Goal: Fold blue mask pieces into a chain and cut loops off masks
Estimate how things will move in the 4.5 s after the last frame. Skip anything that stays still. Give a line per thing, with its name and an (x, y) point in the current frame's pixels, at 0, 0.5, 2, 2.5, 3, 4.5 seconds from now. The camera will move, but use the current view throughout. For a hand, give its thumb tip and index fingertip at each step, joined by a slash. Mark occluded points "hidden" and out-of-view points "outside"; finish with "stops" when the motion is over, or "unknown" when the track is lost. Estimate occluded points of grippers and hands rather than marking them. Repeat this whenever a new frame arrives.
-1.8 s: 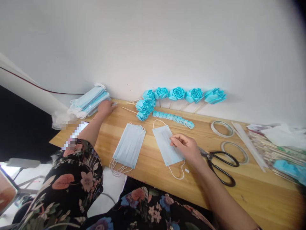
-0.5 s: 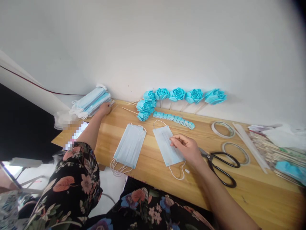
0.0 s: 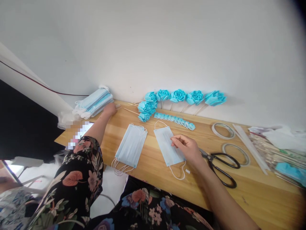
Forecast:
bundle of thin silvery wire ties: (118, 107) (110, 112) (141, 111) (151, 118) (160, 127) hidden
left hand: (117, 111)/(116, 110) (110, 105)/(110, 107) (146, 106)/(145, 108) (156, 112)/(157, 113) (170, 131)/(165, 134) unknown
right hand: (172, 139)/(172, 143) (171, 139)/(171, 143) (152, 124)/(150, 119) (170, 115)/(161, 111) (163, 124)/(156, 121) (247, 157)/(231, 149)

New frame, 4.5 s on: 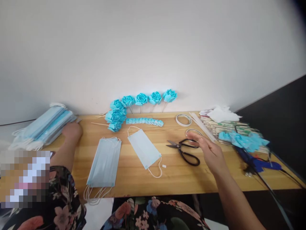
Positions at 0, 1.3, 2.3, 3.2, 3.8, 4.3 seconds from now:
single thin wire tie: hidden hidden (151, 125) (139, 106) stops
black scissors: (183, 149) (199, 162) (192, 156) stops
right hand: (198, 138)/(188, 134) (205, 167)/(199, 155) (158, 126)/(153, 124) (142, 104)/(142, 106) (142, 108)/(141, 103) (140, 102)/(139, 101)

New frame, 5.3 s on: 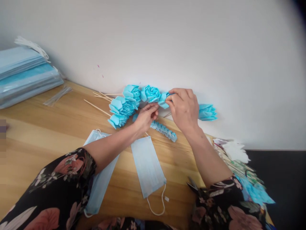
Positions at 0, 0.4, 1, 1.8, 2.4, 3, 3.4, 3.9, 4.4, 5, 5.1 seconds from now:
single thin wire tie: (162, 102) (160, 103) (161, 103) (164, 105) (163, 109) (161, 106) (157, 106) (158, 116) (161, 157) hidden hidden
left hand: (161, 104)/(158, 106) (160, 102)/(157, 107) (160, 101)/(155, 107) (164, 106)/(159, 110) (163, 106)/(158, 109) (162, 107)/(158, 108) (157, 107)/(157, 106) (160, 117)/(157, 115) (163, 159)/(159, 159) (123, 158)/(120, 157) (113, 132)/(115, 128)
right hand: (168, 100)/(167, 102) (163, 104)/(162, 100) (172, 99)/(169, 97) (170, 103)/(169, 105) (171, 112)/(167, 116) (173, 141)/(167, 134) (208, 191)/(201, 181) (203, 200)/(201, 190) (203, 196)/(200, 188) (207, 198)/(203, 188) (208, 199)/(203, 189)

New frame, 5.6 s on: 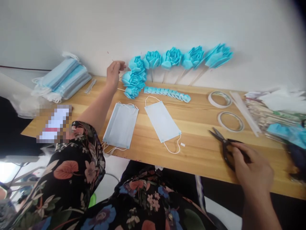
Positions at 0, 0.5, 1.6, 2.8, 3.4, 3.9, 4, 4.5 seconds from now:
pleated blue mask-fabric chain: (167, 93) (167, 93) (167, 93) (161, 92) (172, 91) (166, 87) (165, 87) (185, 78)
left hand: (119, 62)/(124, 65) (125, 63)/(130, 73) (130, 73)/(129, 74) (170, 98)/(172, 103) (171, 91)/(169, 92) (161, 83)/(164, 86) (159, 78)/(162, 79) (194, 64)/(189, 74)
right hand: (234, 149)/(231, 145) (234, 150)/(231, 147) (237, 150)/(233, 147) (171, 94)/(170, 84) (196, 91)/(183, 86) (184, 98)/(180, 98) (186, 96)/(178, 99) (213, 37)/(194, 40)

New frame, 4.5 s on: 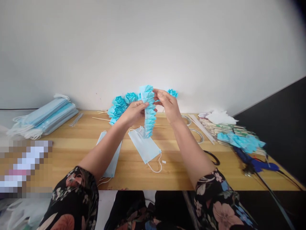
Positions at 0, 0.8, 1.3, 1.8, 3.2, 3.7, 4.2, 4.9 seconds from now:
pleated blue mask-fabric chain: (149, 110) (145, 108) (147, 112) (148, 109) (148, 105) (147, 102) (146, 102) (147, 99)
left hand: (152, 103)/(153, 107) (145, 97)/(142, 103) (148, 99)/(142, 106) (142, 92)/(142, 102) (146, 96)/(141, 104) (142, 92)/(141, 104) (143, 95)/(139, 105) (147, 98)/(142, 108)
right hand: (157, 92)/(151, 91) (149, 94)/(149, 99) (151, 92)/(153, 102) (150, 96)/(153, 102) (153, 92)/(153, 104) (150, 97)/(151, 104) (152, 93)/(152, 105) (149, 97)/(150, 103)

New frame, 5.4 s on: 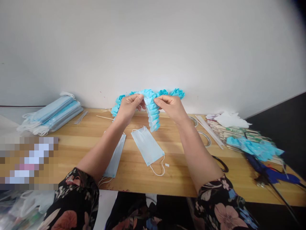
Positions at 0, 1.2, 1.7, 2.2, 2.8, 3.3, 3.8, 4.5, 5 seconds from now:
pleated blue mask-fabric chain: (149, 97) (151, 96) (149, 94) (149, 94) (144, 90) (147, 94) (146, 91) (146, 93) (142, 89)
left hand: (146, 94)/(144, 105) (151, 100)/(147, 108) (148, 98)/(143, 105) (152, 102)/(146, 109) (147, 96)/(142, 104) (151, 101)/(145, 108) (146, 95)/(144, 105) (149, 100)/(144, 106) (143, 95)/(140, 101)
right hand: (154, 99)/(154, 105) (155, 100)/(157, 105) (157, 95)/(159, 106) (154, 100)/(157, 106) (156, 94)/(155, 104) (155, 97)/(156, 105) (154, 97)/(156, 106) (160, 91)/(158, 103) (156, 97)/(154, 104)

